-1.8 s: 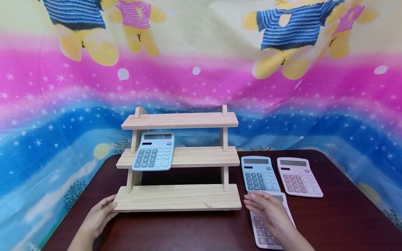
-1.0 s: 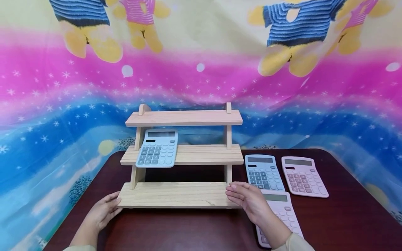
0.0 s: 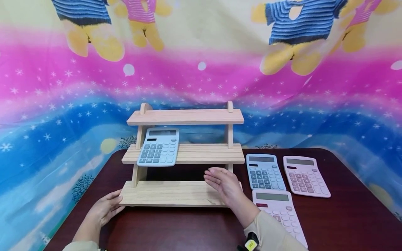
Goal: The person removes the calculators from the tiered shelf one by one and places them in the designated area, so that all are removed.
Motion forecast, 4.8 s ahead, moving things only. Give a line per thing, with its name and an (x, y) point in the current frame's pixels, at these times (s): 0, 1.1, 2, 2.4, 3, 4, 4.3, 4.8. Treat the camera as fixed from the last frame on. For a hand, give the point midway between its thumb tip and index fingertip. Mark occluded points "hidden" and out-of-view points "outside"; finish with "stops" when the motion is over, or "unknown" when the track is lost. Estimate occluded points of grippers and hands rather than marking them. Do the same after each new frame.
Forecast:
light blue calculator: (159, 147) (159, 147) (159, 147) (159, 148) (159, 148) (162, 150) (165, 150) (178, 149)
right hand: (213, 171) (190, 160) (177, 160) (177, 160) (176, 160) (180, 162) (184, 162) (199, 163)

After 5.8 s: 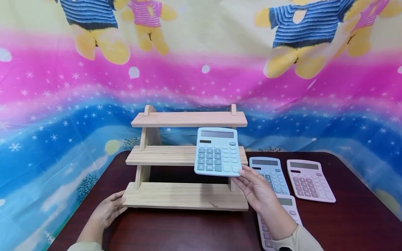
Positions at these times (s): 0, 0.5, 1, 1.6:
light blue calculator: (218, 152) (234, 153) (252, 157) hidden
right hand: (240, 168) (257, 170) (277, 176) unknown

